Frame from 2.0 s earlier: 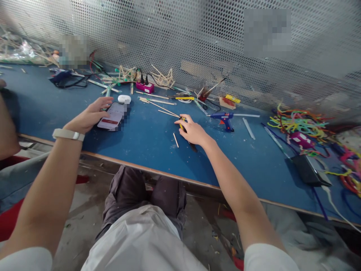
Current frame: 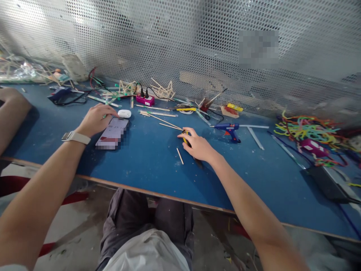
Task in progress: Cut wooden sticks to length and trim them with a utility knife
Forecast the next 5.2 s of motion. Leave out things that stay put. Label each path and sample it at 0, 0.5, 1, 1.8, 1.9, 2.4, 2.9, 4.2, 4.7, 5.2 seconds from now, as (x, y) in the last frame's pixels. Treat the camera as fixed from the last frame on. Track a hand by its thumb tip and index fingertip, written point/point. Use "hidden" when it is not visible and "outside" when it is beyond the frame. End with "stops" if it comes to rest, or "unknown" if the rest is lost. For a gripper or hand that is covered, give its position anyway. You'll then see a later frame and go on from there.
left hand: (111, 116)/(119, 119) (111, 115)/(118, 119) (111, 115)/(117, 117) (107, 122)/(116, 116) (107, 123)/(116, 116) (109, 125)/(116, 116) (109, 126)/(116, 117) (109, 125)/(116, 117) (112, 130)/(117, 114) (110, 143)/(118, 115)

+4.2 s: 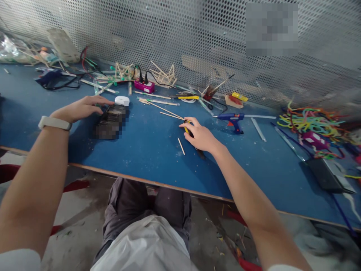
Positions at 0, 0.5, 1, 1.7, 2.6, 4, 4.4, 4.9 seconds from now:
left hand: (107, 113)/(114, 105) (111, 118)/(115, 102) (109, 132)/(115, 102) (114, 116)/(118, 101) (110, 108)/(116, 101) (110, 109)/(116, 103) stops

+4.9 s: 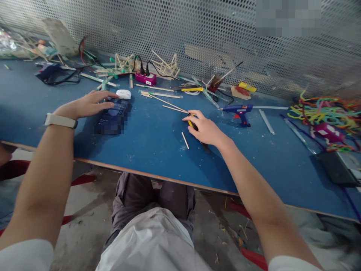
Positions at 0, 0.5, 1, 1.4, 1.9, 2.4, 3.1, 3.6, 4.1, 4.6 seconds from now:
left hand: (114, 104)/(118, 98) (112, 106)/(117, 97) (111, 108)/(117, 97) (112, 108)/(117, 97) (111, 100)/(116, 96) (116, 109)/(119, 98) (113, 122)/(118, 94) (116, 111)/(119, 97) (117, 113)/(118, 95) (117, 116)/(118, 93)

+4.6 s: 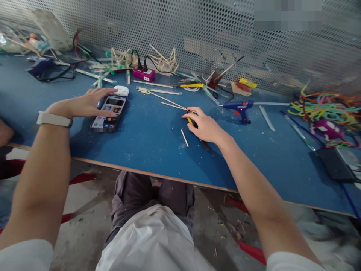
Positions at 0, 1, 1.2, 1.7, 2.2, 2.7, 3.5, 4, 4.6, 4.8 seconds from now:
yellow utility knife: (192, 123) (192, 124) (192, 124) (192, 125) (199, 127) (210, 128) (201, 144) (202, 140) (202, 135) (200, 135)
left hand: (115, 114)/(115, 90) (109, 108)/(113, 93) (112, 104)/(113, 93) (144, 98)/(145, 99) (180, 135)/(182, 138) (185, 136)/(183, 141) (186, 135)/(183, 140) (185, 133)/(183, 138) (184, 135)/(183, 141) (184, 136)/(182, 142)
right hand: (188, 124)/(182, 118) (188, 124)/(182, 118) (188, 124)/(182, 119) (188, 124)/(182, 118) (194, 122)/(188, 114) (206, 131)/(202, 123) (208, 137)/(201, 142) (202, 140)/(199, 139) (195, 141)/(194, 136) (195, 138)/(190, 134)

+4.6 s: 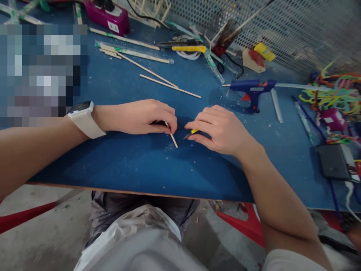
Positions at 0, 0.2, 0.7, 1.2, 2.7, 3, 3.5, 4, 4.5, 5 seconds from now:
yellow utility knife: (197, 129) (194, 129) (191, 128) (193, 126) (199, 122) (197, 122) (199, 125) stops
left hand: (172, 130)/(170, 137) (171, 131)/(169, 139) (170, 131)/(170, 137) (170, 131)/(170, 138) (174, 132)/(168, 137) (173, 131)/(169, 137) (174, 133)/(167, 135) (174, 132)/(169, 136) (173, 133)/(167, 136) (176, 131)/(164, 131)
right hand: (186, 139)/(185, 130) (186, 133)/(181, 126) (182, 134)/(177, 131) (181, 134)/(177, 133) (184, 131)/(179, 133) (182, 132)/(180, 132) (182, 132)/(176, 134) stops

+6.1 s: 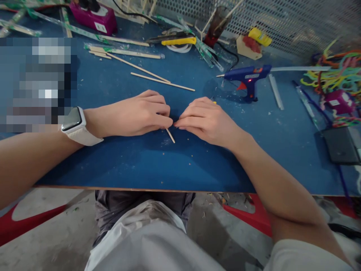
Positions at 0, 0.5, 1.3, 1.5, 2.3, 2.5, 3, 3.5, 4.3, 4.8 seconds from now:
left hand: (166, 126)/(162, 131) (166, 127)/(161, 131) (166, 126)/(160, 132) (166, 126)/(160, 132) (164, 125)/(160, 132) (164, 125)/(163, 132) (140, 103)/(143, 108) (69, 94)/(48, 57) (162, 124)/(161, 130) (163, 124)/(162, 131)

